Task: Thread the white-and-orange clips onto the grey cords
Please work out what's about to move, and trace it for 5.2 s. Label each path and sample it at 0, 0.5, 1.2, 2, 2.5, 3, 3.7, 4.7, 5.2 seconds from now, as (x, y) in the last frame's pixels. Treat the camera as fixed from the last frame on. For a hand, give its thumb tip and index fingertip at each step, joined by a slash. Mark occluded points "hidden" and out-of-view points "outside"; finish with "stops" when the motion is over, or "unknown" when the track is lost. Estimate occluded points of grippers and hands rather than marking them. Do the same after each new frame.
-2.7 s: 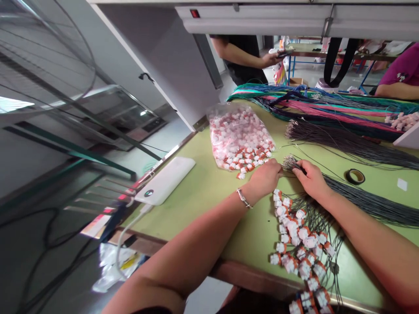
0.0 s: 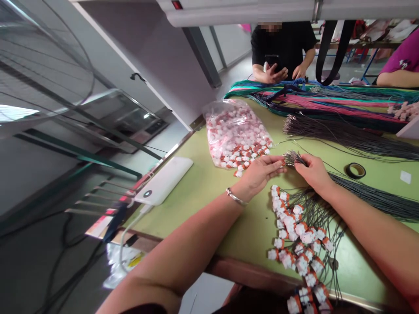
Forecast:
white-and-orange clip: (283, 163) (284, 165) (285, 167) (286, 167) (288, 170) (302, 201) hidden hidden hidden
white-and-orange clip: hidden hidden hidden hidden hidden (250, 181) (260, 171) (279, 169) (280, 170)
left hand: (283, 163)/(284, 161) (282, 166)/(286, 162) (283, 169)/(283, 164) (289, 169)/(286, 168) (291, 172)/(288, 170) (304, 202)/(309, 208) (260, 174)/(265, 177) (282, 170)/(280, 174) (284, 170)/(282, 174)
right hand: (296, 164)/(297, 169) (294, 166)/(294, 169) (294, 167)/(296, 172) (291, 169)/(293, 171) (291, 170)/(292, 172) (292, 165)/(290, 158) (289, 170)/(292, 169) (287, 171)/(289, 171) (289, 172)/(293, 174)

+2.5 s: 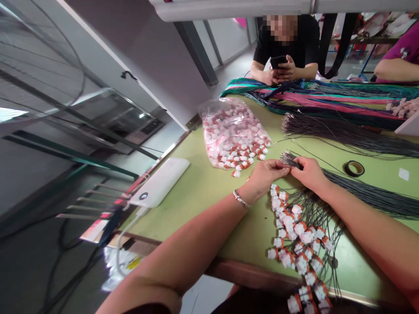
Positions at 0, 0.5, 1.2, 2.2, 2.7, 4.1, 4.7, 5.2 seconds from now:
white-and-orange clip: (287, 169) (301, 201) hidden hidden hidden hidden hidden hidden
white-and-orange clip: hidden (249, 181) (259, 170) (277, 169) (279, 169) (280, 168) (284, 169) (287, 170)
left hand: (290, 171)/(287, 169) (304, 202)/(309, 208) (259, 173)/(264, 176) (281, 170)/(279, 174) (283, 170)/(281, 173) (281, 171)/(281, 165) (286, 172)/(287, 167) (288, 174)/(288, 170)
right hand: (290, 169)/(291, 171) (291, 165)/(289, 157) (288, 169)/(291, 168) (286, 170)/(288, 171) (288, 171)/(292, 173) (292, 167)/(295, 171) (291, 167)/(294, 169) (288, 169)/(289, 171)

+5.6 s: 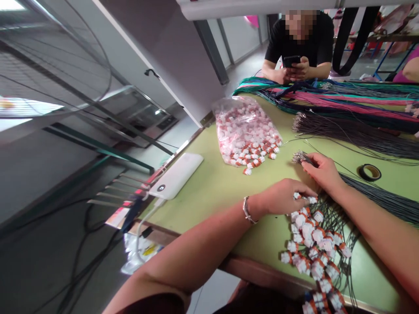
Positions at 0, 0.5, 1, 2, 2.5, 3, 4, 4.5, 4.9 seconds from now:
white-and-orange clip: hidden (276, 151) (291, 171) (295, 175) (293, 167) (293, 168) (297, 168) stops
left hand: (309, 202)/(317, 200) (274, 160)/(280, 160) (294, 170)/(295, 167) (297, 172)/(295, 172) (291, 168)/(295, 164) (292, 169)/(291, 164) (294, 172)/(296, 172) (296, 170)/(296, 168) (299, 170)/(300, 169)
right hand: (303, 163)/(302, 162) (304, 168)/(305, 170) stops

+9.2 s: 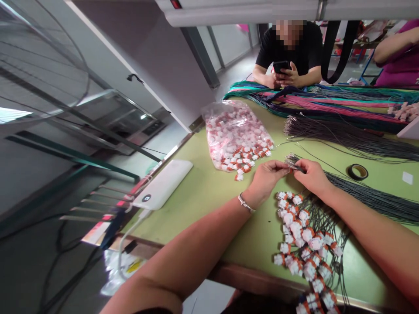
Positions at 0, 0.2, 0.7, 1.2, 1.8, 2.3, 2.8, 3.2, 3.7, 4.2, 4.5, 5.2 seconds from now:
white-and-orange clip: (289, 169) (288, 170) (288, 180) (284, 184) stops
white-and-orange clip: hidden hidden hidden hidden (277, 158) (288, 175) (284, 169) (285, 169) (289, 172) (289, 173) (290, 174) (283, 179)
left hand: (291, 171)/(287, 169) (290, 171)/(286, 169) (291, 182)/(292, 181) (266, 154)/(274, 150) (277, 161)/(281, 158) (291, 173)/(291, 173) (283, 167)/(284, 166) (285, 168)/(283, 168) (291, 169)/(286, 171) (290, 170)/(286, 171) (293, 172)/(288, 172) (263, 162)/(268, 165)

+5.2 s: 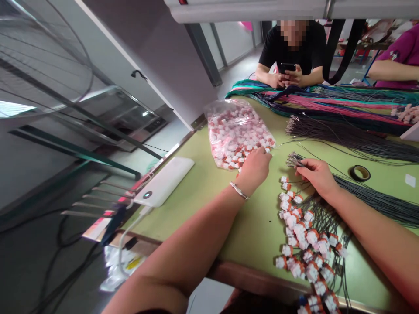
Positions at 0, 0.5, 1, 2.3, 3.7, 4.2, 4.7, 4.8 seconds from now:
white-and-orange clip: (268, 150) (281, 167) (287, 172) (289, 170) (293, 173) (293, 175) (288, 175) (287, 172)
left hand: (265, 162)/(270, 164) (286, 170)/(286, 171) (292, 169)/(289, 174) (291, 170)/(292, 169) (296, 168)/(291, 171) (298, 169)/(291, 172) (292, 169)/(286, 171) (290, 166)/(285, 170)

